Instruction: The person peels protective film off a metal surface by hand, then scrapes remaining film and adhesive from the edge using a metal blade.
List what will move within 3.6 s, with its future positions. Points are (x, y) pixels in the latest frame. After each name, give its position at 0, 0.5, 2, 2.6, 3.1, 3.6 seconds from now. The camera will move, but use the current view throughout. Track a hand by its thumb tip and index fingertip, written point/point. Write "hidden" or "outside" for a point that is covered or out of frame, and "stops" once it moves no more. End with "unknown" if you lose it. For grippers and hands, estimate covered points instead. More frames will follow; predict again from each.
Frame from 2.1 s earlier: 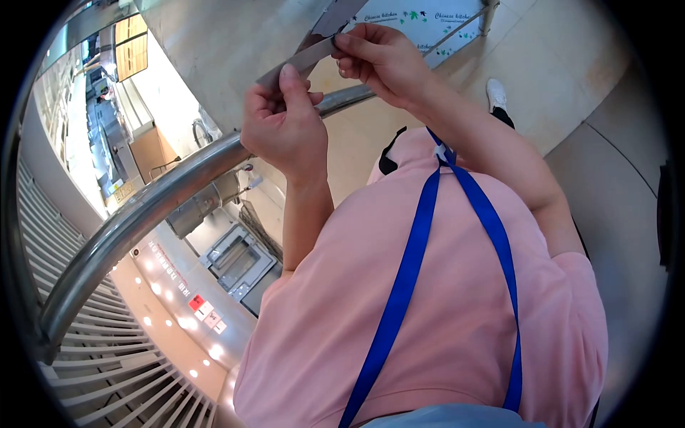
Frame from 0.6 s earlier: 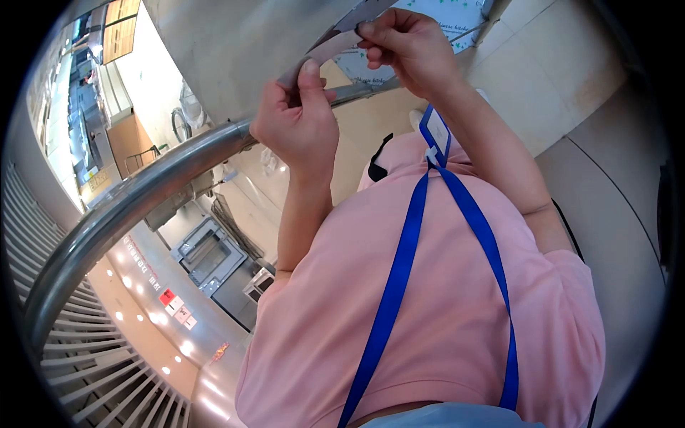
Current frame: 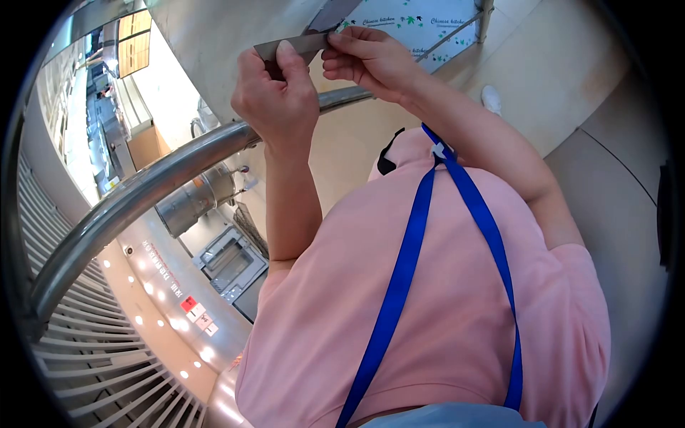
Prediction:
left hand: (286, 44)/(280, 59) (287, 46)/(280, 60) (288, 45)/(279, 61) (294, 33)/(284, 46) (286, 52)/(277, 66) (296, 36)/(284, 49)

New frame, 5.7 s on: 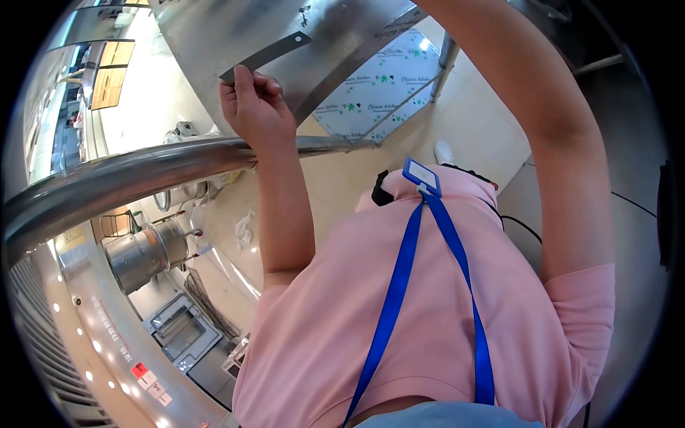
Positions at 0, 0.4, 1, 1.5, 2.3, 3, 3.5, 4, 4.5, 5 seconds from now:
flat metal blade: hidden (268, 63) (329, 53) (336, 45) (346, 35) (359, 24) (337, 44) (350, 33) (349, 32) (350, 39)

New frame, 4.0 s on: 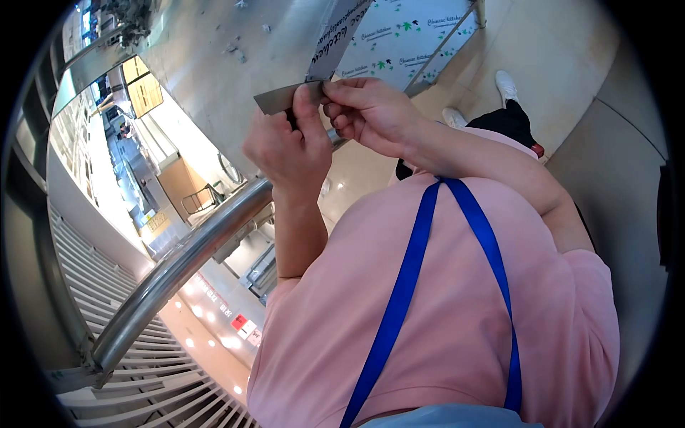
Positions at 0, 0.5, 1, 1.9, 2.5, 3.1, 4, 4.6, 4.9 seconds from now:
flat metal blade: (291, 96) (290, 96) (298, 93) (296, 93) (300, 89) (291, 99) (295, 87) (311, 80) (279, 119)
left hand: (305, 88)/(304, 98) (302, 88)/(300, 94) (313, 85)/(310, 94) (314, 82)/(308, 89) (317, 84)/(311, 89) (303, 89)/(300, 108) (312, 73)/(308, 92) (323, 73)/(319, 84) (279, 111)/(281, 115)
right hand: (328, 82)/(326, 98) (331, 81)/(327, 96) (335, 83)/(332, 98) (338, 71)/(335, 85) (336, 79)/(336, 94) (331, 82)/(333, 97) (338, 67)/(337, 85) (347, 64)/(346, 78) (356, 78)/(358, 66)

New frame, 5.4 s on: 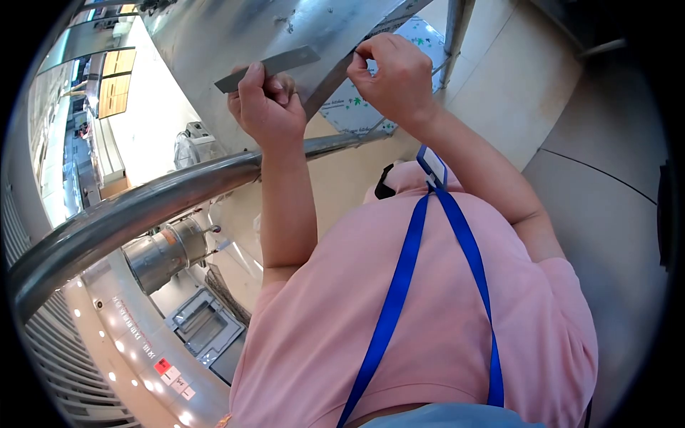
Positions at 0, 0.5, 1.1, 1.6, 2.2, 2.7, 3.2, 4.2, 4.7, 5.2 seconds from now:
flat metal blade: (268, 67) (269, 66) (261, 67) (257, 68) (253, 69) (251, 68) (249, 70) (254, 75) (264, 74) (274, 73)
right hand: (361, 55)/(365, 52) (364, 60)/(371, 49) outside unknown

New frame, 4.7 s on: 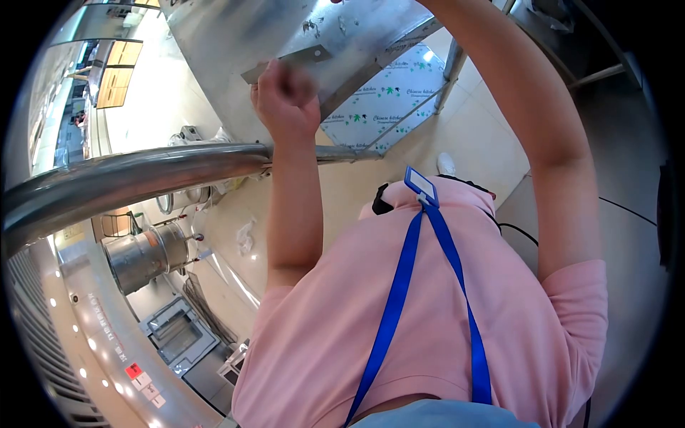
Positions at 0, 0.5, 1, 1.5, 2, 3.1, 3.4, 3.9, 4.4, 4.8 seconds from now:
flat metal blade: (294, 65) (304, 65) (356, 58) (357, 47) (359, 41) (373, 31) (349, 48) (365, 37) (370, 38) (371, 35)

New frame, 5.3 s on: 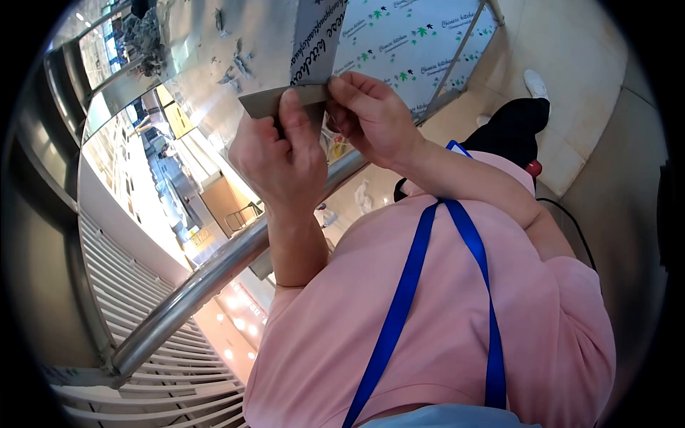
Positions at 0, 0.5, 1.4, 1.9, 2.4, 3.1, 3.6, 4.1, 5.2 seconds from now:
flat metal blade: (285, 98) (286, 95) (288, 99) (285, 94) (283, 98) (282, 124) (276, 128) (266, 129) (279, 127)
left hand: (293, 91)/(291, 106) (294, 86)/(291, 100) (293, 99)/(294, 110) (281, 94)/(287, 111) (280, 94)/(287, 104) (268, 124)/(281, 133) (254, 133)/(265, 134) (245, 135)/(259, 139) (261, 130)/(279, 132)
right hand: (336, 77)/(335, 98) (338, 71)/(339, 92) (337, 84)/(338, 102) (334, 85)/(336, 105) (333, 84)/(339, 105) (342, 89)/(349, 69) (351, 79)/(353, 73) (353, 71)/(355, 67) (164, 76)/(167, 59)

